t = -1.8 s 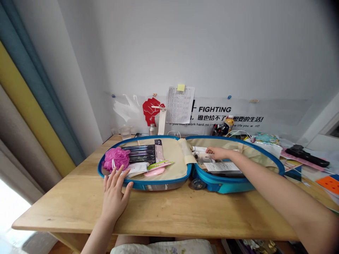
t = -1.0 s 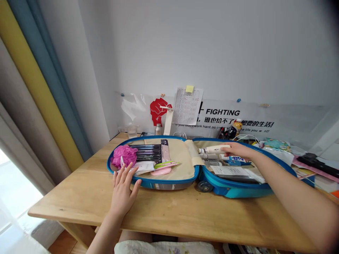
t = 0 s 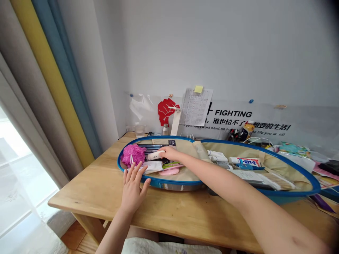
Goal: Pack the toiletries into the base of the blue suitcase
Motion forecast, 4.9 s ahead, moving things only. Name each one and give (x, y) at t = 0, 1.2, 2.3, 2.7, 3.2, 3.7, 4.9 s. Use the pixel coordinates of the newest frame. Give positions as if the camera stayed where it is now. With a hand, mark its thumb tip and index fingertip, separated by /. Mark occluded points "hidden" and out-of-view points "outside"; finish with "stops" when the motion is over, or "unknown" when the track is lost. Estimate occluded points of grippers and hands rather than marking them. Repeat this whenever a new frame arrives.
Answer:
cream cosmetic tube: (155, 155) (151, 165) (154, 164) stops
toothpaste tube: (246, 163) (246, 163) (239, 160) (238, 160) (201, 136) (157, 156) (158, 157)
right hand: (156, 154)/(156, 152) (158, 164)/(150, 164) unknown

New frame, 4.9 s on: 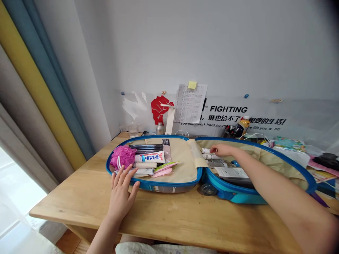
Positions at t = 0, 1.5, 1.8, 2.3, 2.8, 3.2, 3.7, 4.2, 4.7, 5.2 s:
small white tube: (209, 150) (146, 151) stops
small white bottle: (212, 157) (212, 157) (212, 157) (212, 157) (210, 153) (177, 133) (144, 147) stops
right hand: (215, 155)/(211, 154) (145, 150)/(146, 147) (149, 145)/(150, 144) (204, 146)/(205, 146) (209, 151)/(210, 150) (180, 134)/(178, 132) (144, 148)/(145, 144) (144, 150)/(144, 146) (182, 131)/(179, 133) (217, 166)/(216, 163)

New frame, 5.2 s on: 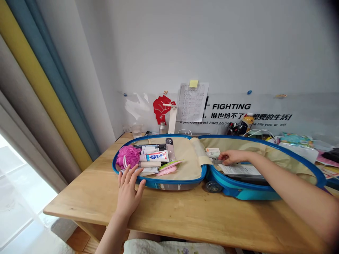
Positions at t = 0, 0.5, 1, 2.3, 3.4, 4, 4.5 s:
small clear bottle: (219, 162) (215, 154) (171, 156) (165, 164) stops
long white box: (239, 169) (239, 169) (239, 169) (239, 169) (239, 169) (237, 169) (230, 142)
right hand: (222, 163)/(220, 161) (218, 156)/(219, 154) (174, 157)/(170, 155) (175, 147)/(173, 146) (217, 155)/(216, 153) (251, 175)/(236, 169) (241, 141)/(230, 134)

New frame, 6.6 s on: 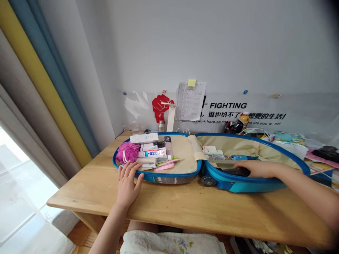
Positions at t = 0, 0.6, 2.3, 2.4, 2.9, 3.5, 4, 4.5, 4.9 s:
black cylindrical bottle: (237, 171) (170, 153) (153, 166) stops
tall clear bottle: (217, 157) hidden (216, 157) (216, 157) (216, 150) (153, 159) (157, 160) stops
left hand: (141, 172)/(141, 166) (141, 171)/(132, 157) (154, 174)/(147, 158) (153, 174)/(147, 158) (153, 173)/(147, 159) (154, 173)/(147, 159) (154, 173)/(147, 159) (153, 173)/(147, 158) (153, 172)/(147, 156)
right hand: (248, 170)/(237, 164) (175, 161)/(172, 148) (222, 159)/(217, 155) (222, 160)/(217, 157) (221, 150)/(220, 149) (152, 158)/(151, 154) (179, 133)/(176, 135) (216, 160)/(214, 156) (218, 160)/(212, 155)

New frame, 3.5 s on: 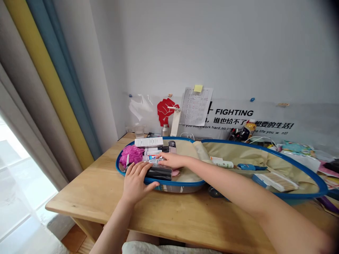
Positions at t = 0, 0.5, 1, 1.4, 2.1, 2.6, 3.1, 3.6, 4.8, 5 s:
white and green tube: (222, 163) (222, 163) (218, 163) (218, 163) (192, 140) (154, 158) (156, 159) stops
small pale pink stick: hidden hidden hidden hidden hidden hidden (221, 164) (221, 164) (208, 143) (185, 149)
right hand: (157, 164)/(155, 159) (186, 138)/(181, 140) (222, 168)/(219, 164) (224, 169)/(218, 163) (196, 144)/(193, 139) (159, 160)/(155, 154) (163, 155)/(156, 152) (225, 152)/(223, 152) (212, 144)/(208, 141) (189, 145)/(185, 145)

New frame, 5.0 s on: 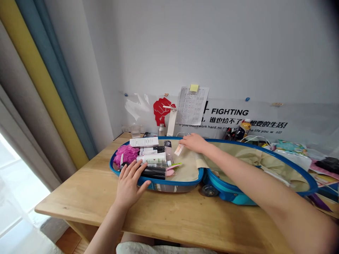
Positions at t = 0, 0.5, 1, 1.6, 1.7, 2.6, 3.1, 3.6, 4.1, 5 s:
small pale pink stick: (180, 149) (169, 156) (172, 153) (169, 155) (168, 155) (166, 153) hidden hidden hidden hidden
blue packaged toiletry: (244, 166) (244, 166) (244, 166) (244, 166) (244, 166) (244, 166) (244, 166) (241, 165) (212, 140) (147, 151)
right hand: (184, 144)/(181, 145) (171, 152)/(169, 153) (171, 145)/(171, 148) (167, 159)/(166, 153) (167, 160)/(165, 152) (167, 156)/(165, 151) (178, 140)/(177, 137) (230, 147)/(229, 144) (210, 144)/(211, 141) (164, 139)/(162, 139)

